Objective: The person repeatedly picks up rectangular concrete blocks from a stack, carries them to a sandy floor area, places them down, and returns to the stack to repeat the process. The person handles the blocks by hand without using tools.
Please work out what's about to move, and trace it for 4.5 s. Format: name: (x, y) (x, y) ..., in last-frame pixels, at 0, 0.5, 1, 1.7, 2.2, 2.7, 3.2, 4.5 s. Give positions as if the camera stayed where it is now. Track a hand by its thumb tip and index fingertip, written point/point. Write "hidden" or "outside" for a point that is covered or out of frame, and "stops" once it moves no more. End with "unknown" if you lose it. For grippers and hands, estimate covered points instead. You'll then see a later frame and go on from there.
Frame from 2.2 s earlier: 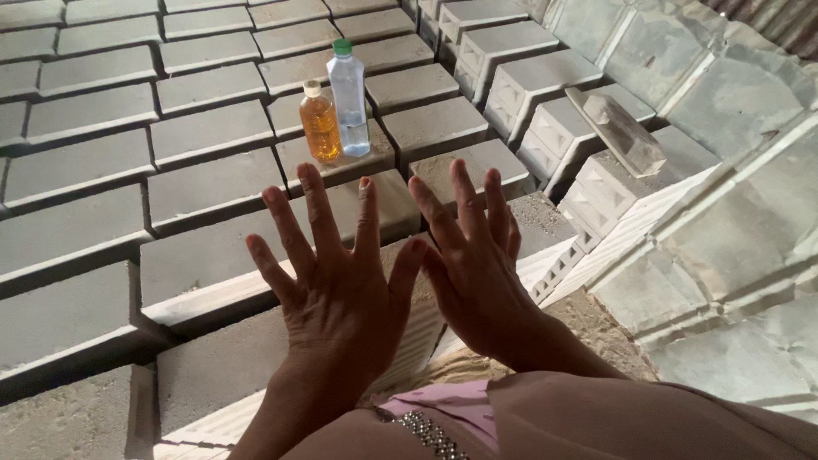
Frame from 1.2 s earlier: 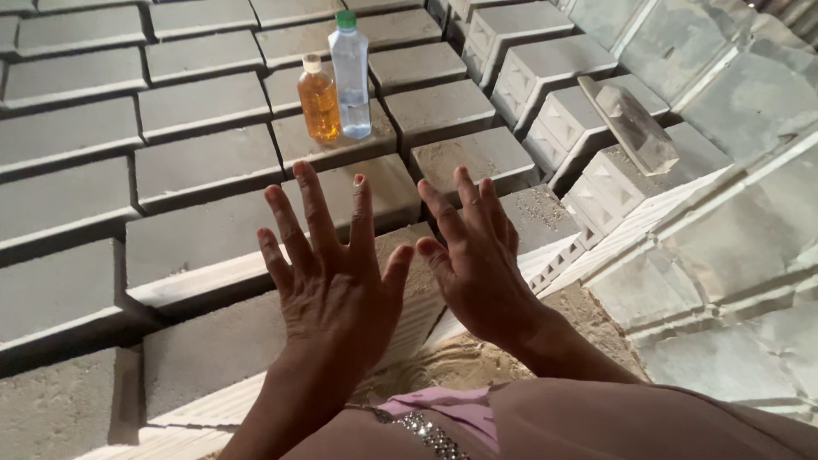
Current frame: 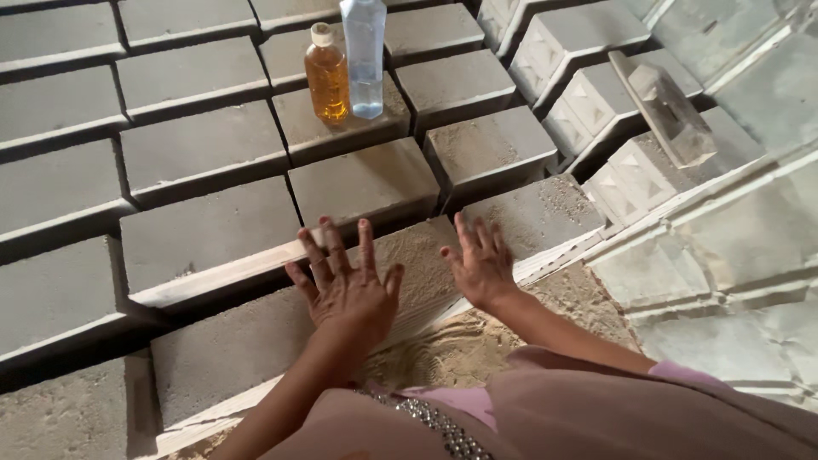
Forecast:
sand-dusted gray concrete block: (401, 259) (401, 259) (391, 271) (390, 277) (392, 281) (401, 288) (454, 324) outside
left hand: (398, 265)/(361, 222) (418, 256)/(386, 206) (376, 297)/(325, 259) (348, 289)/(341, 301) (343, 292)/(345, 300) (338, 283)/(344, 300) (399, 285)/(390, 297) outside
right hand: (444, 250)/(462, 214) (433, 251)/(454, 206) (452, 256)/(458, 244) (450, 246)/(459, 240) (454, 253)/(455, 248) (475, 271)/(479, 268) (548, 340)/(546, 346) outside

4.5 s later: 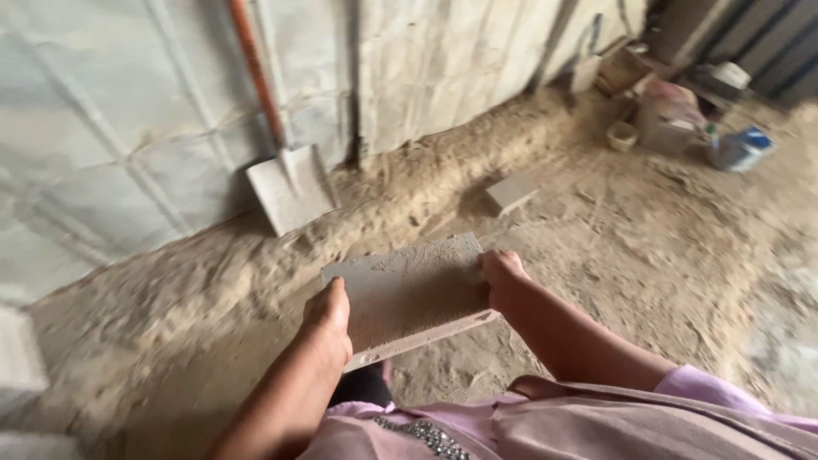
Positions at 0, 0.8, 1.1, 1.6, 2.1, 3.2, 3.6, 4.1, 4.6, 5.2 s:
sand-dusted gray concrete block: (410, 295) (499, 186) (517, 167) (563, 128) (569, 108) (550, 142) (530, 168) (523, 179) stops
left hand: (338, 278)/(337, 295) (447, 187)/(439, 203) (471, 175)/(464, 188) (527, 158)/(520, 166) (538, 133)/(533, 141) (518, 164)/(512, 169) (500, 186)/(494, 191) (495, 199)/(489, 204) (499, 195)/(492, 201) (503, 191)/(492, 196)
right hand: (480, 258)/(477, 263) (549, 190)/(553, 193) (559, 170)/(563, 173) (579, 134)/(583, 138) (579, 123)/(576, 127) (555, 145)/(552, 147) (539, 169)/(534, 170) (530, 175)/(523, 176) (537, 171)/(529, 171) (532, 171)/(533, 176)

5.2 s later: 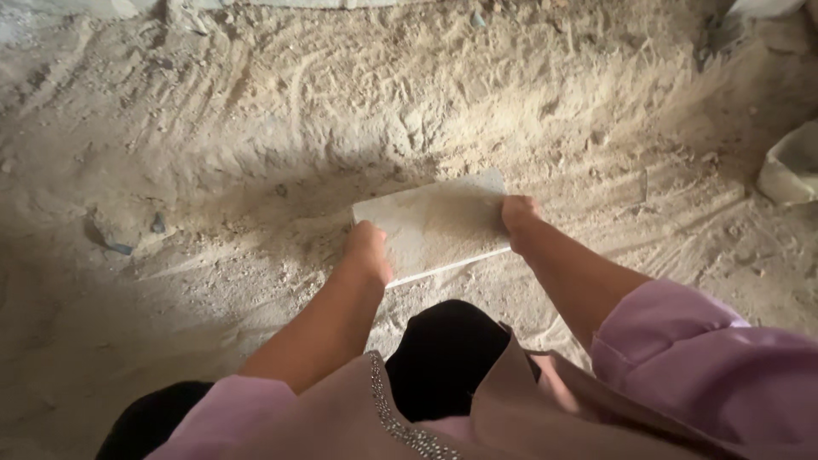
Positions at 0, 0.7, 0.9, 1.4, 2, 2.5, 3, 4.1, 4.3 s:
sand-dusted gray concrete block: (432, 227) (414, 241) stops
left hand: (382, 232)/(362, 231) (304, 260)/(292, 270) (217, 382)/(219, 389) unknown
right hand: (505, 193)/(511, 205) (424, 252)/(434, 252) (458, 287)/(491, 290) (345, 306)/(395, 252) unknown

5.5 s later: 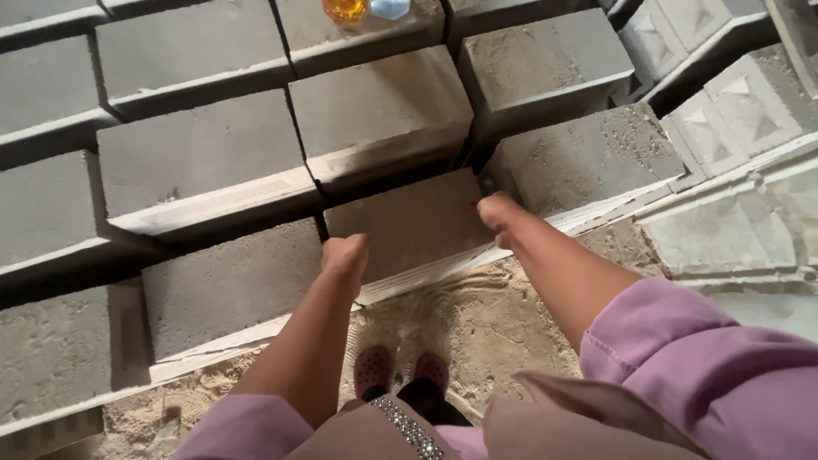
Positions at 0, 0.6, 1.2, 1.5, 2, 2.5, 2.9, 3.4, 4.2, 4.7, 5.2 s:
gray concrete block: (409, 226) (413, 246) (451, 276) (501, 312) outside outside outside outside outside outside outside
left hand: (362, 242)/(352, 252) (373, 260)/(364, 271) (396, 277)/(380, 289) (442, 281)/(432, 288) (573, 395)/(554, 394) outside outside outside outside outside outside
right hand: (480, 211)/(477, 211) (481, 223)/(484, 223) (531, 256)/(527, 258) (592, 321)/(587, 322) outside outside outside outside outside outside outside

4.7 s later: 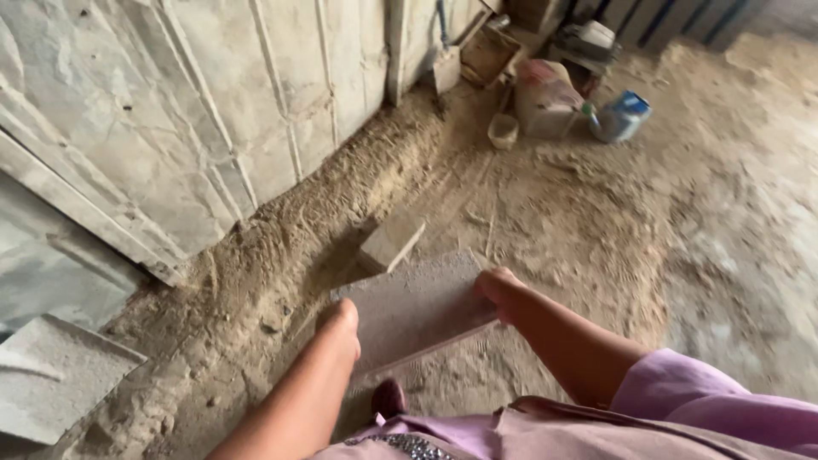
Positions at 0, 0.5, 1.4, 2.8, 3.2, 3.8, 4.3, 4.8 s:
gray concrete block: (414, 312) (412, 227) (423, 200) (399, 228) (396, 228) (404, 218) (404, 218) hidden
left hand: (359, 314)/(361, 327) (371, 273)/(361, 274) (408, 232)/(402, 237) (380, 244)/(380, 249) (378, 246)/(377, 251) (376, 314)/(377, 322) (377, 292)/(374, 306) (451, 455)/outside
right hand: (477, 285)/(476, 284) (456, 207)/(456, 208) (441, 175)/(444, 176) (419, 203)/(421, 204) (416, 204)/(417, 205) (436, 252)/(435, 246) (393, 224)/(391, 225) (395, 352)/(386, 338)

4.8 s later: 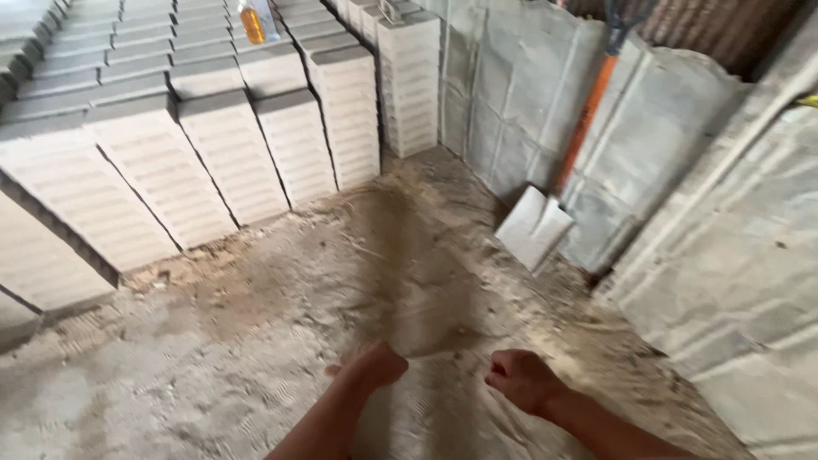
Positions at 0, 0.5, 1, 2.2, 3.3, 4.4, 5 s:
gray concrete block: (212, 103) (212, 103) (212, 103) (212, 103) (212, 103) (228, 124) (226, 123)
left hand: (400, 366)/(388, 351) (274, 223)/(273, 232) (237, 120)/(224, 126) (197, 66)/(195, 72) (208, 94)/(205, 104) (211, 137)/(219, 141) (210, 131)/(217, 137)
right hand: (489, 379)/(504, 378) (359, 263)/(364, 264) (280, 134)/(281, 133) (208, 73)/(211, 75) (246, 96)/(248, 99) (255, 116)/(263, 116) (264, 118)/(268, 118)

